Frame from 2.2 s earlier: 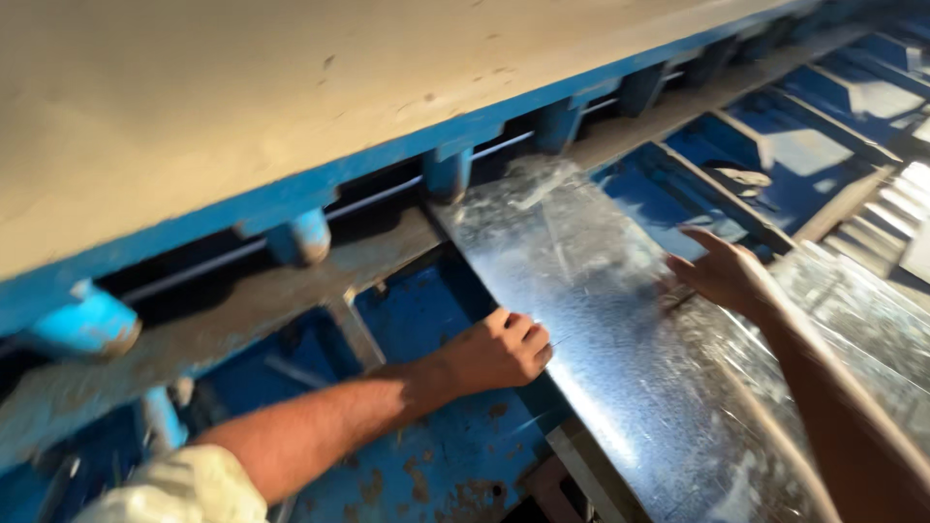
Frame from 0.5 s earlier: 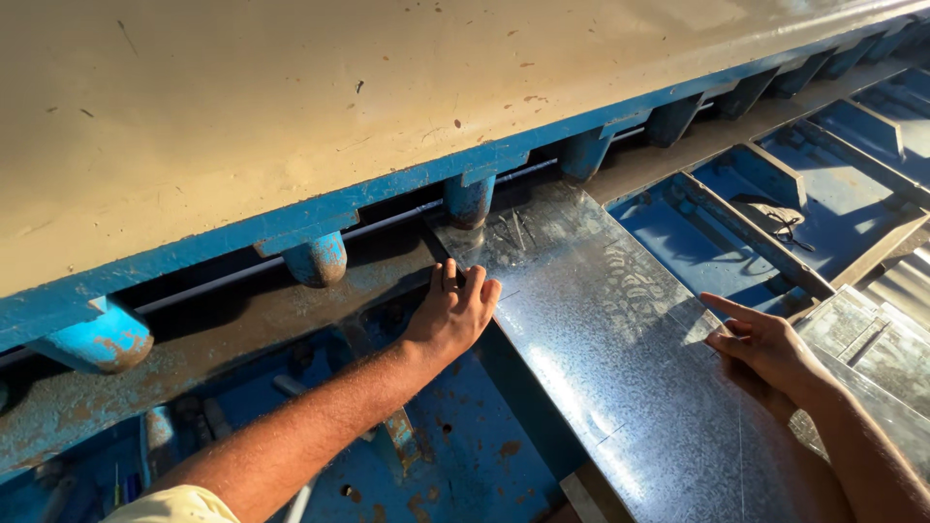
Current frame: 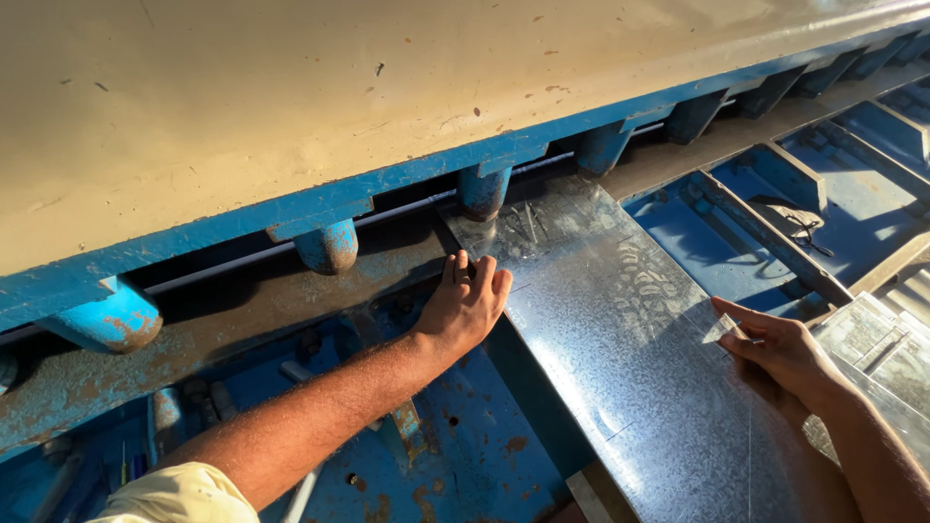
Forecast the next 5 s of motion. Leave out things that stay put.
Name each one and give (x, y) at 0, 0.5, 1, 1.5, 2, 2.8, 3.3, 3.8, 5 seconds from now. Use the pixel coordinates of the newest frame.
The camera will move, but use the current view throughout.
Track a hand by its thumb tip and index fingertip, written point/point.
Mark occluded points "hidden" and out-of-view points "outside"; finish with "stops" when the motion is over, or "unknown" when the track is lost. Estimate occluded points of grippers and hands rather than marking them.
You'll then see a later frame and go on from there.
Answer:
galvanized metal sheet: (639, 363) (647, 375) (643, 374) (647, 376) (649, 345) (642, 339) (639, 344) (641, 342) (653, 361)
left hand: (475, 292)/(488, 270) (483, 289)/(488, 277) (478, 298)/(489, 276) (481, 296)/(490, 274) (496, 287)/(492, 276) (507, 293)/(499, 279) (505, 289)/(501, 278) (504, 291)/(502, 278) (491, 297)/(495, 272)
right hand: (726, 342)/(721, 304) (726, 353)/(718, 317) (727, 348)/(718, 317) (729, 345)/(720, 316) (731, 339)/(727, 314) (746, 342)/(738, 320) (742, 343)/(735, 316) (744, 343)/(736, 315) (732, 343)/(722, 315)

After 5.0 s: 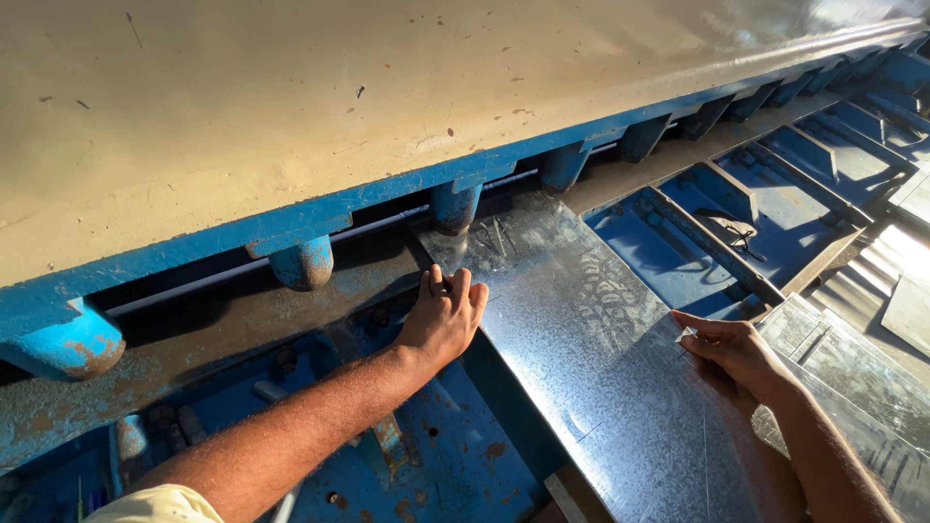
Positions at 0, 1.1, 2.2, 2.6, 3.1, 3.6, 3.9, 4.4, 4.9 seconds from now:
galvanized metal sheet: (618, 363) (618, 356) (607, 340) (609, 342) (613, 352) (609, 347) (612, 348) (612, 351) (612, 357)
left hand: (462, 308)/(465, 283) (464, 304)/(465, 286) (484, 304)/(479, 303) (484, 304)/(478, 306) (478, 303)/(475, 298) (483, 306)/(481, 299) (487, 306)/(482, 300) (484, 304)/(481, 296) (477, 303)/(473, 297)

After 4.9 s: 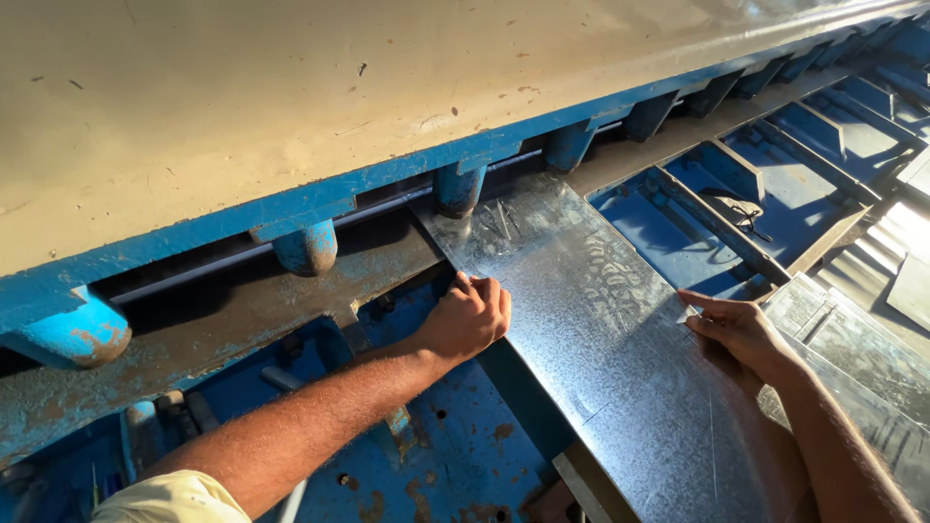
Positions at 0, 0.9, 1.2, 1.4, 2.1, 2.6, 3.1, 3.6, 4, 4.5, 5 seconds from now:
galvanized metal sheet: (618, 341) (569, 306) (556, 293) (551, 296) (548, 293) (547, 291) (548, 291) stops
left hand: (481, 288)/(477, 283) (475, 283)/(469, 274) (451, 275)/(450, 257) (451, 272)/(449, 254) (443, 272)/(446, 249) (437, 270)/(445, 247) (438, 267)/(445, 246) (439, 257)/(441, 247) (439, 263)/(445, 243) (438, 256)/(443, 241) (445, 262)/(451, 241)
right hand: (692, 323)/(684, 292) (692, 409)/(669, 322) (654, 385)/(641, 297) (662, 359)/(637, 290) (649, 356)/(640, 283) (648, 353)/(640, 280) (650, 352)/(642, 278) (659, 359)/(644, 277) stops

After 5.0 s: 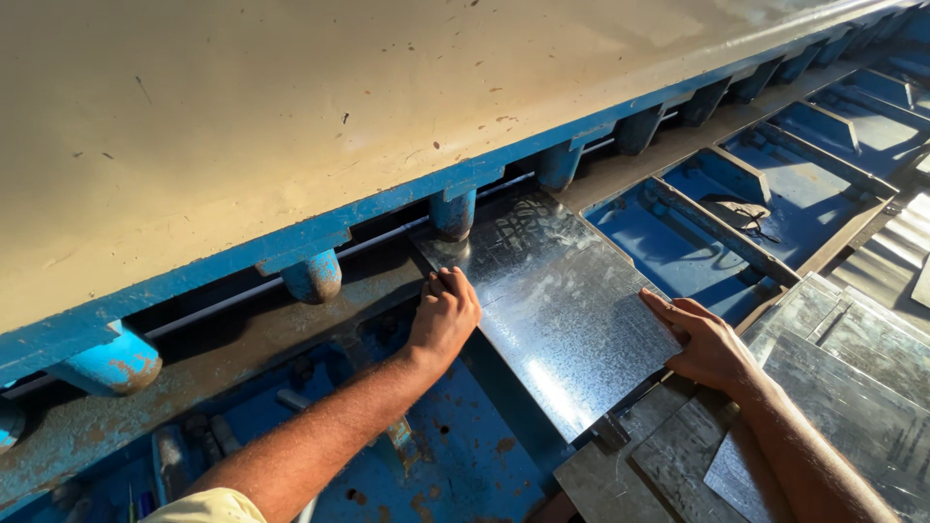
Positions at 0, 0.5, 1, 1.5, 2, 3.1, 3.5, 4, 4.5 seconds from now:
galvanized metal sheet: (549, 302) (555, 306) (556, 312) (553, 313) (533, 288) (500, 254) stops
left hand: (448, 288)/(452, 267) (473, 304)/(470, 302) (477, 306)/(474, 299) (478, 308)/(474, 303) (485, 317)/(488, 295) (448, 304)/(442, 273) stops
right hand: (668, 365)/(643, 286) (661, 362)/(641, 289) (666, 363)/(643, 290) (666, 373)/(648, 305) (632, 339)/(614, 285) (570, 277)/(575, 236) stops

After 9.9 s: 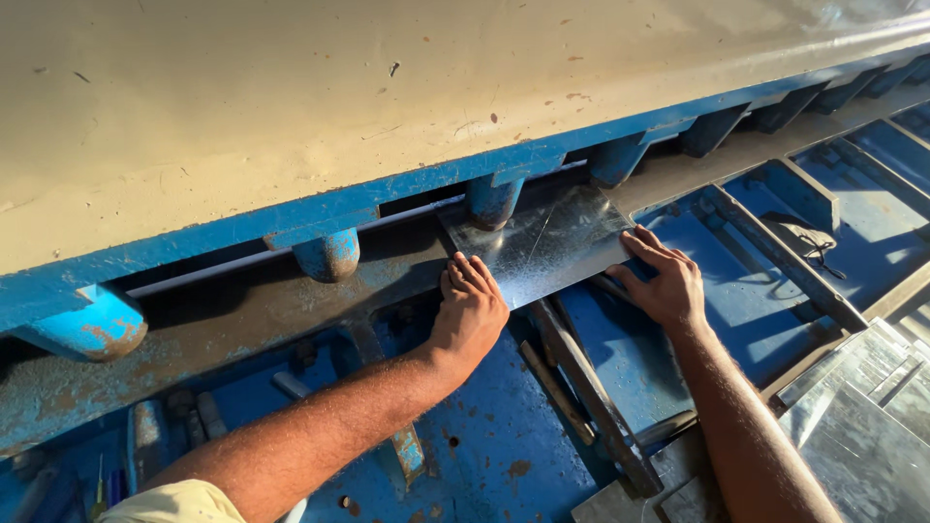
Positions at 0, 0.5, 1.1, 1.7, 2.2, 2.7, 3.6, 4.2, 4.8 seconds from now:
long galvanized metal sheet: (865, 458) (865, 458) (865, 458) (865, 458) (865, 458) (865, 458) (865, 458) (865, 458) outside
left hand: (470, 287)/(471, 254) (473, 287)/(474, 252) (471, 292)/(476, 261) (471, 292)/(477, 265) (471, 292)/(476, 265) (473, 295)/(469, 263) (421, 291)/(426, 294) (716, 502)/(698, 479) outside
right hand: (608, 274)/(624, 233) (610, 272)/(627, 233) (608, 270)/(623, 232) (607, 273)/(624, 234) (607, 276)/(625, 235) (606, 262)/(614, 231) (681, 356)/(668, 307) outside outside

